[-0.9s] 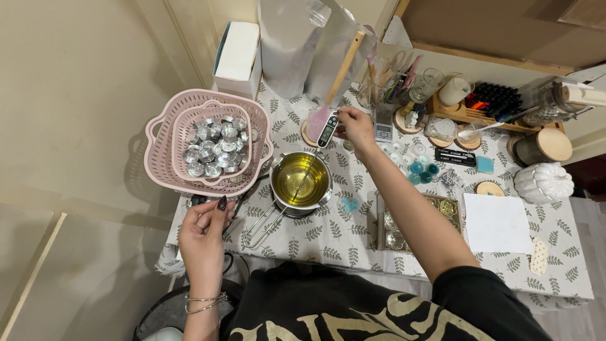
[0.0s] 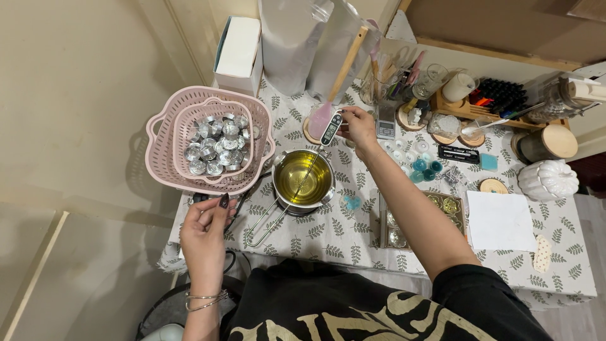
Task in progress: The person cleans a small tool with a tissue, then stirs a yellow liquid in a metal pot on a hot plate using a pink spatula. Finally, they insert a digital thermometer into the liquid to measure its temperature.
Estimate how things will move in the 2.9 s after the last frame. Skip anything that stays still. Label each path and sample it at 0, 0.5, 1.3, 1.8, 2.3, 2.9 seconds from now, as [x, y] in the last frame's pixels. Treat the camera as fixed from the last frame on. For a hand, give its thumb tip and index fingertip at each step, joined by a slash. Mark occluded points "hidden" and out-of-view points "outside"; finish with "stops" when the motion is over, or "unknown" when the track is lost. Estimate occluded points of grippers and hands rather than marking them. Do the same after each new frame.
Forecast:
digital probe thermometer: [329, 134] [330, 132] [330, 131] [331, 133] [331, 133] [311, 125]
right hand: [345, 113]/[339, 111] [347, 114]/[340, 112] [347, 114]/[341, 111] [348, 114]/[342, 112] [347, 114]/[341, 111] [321, 102]/[315, 100]

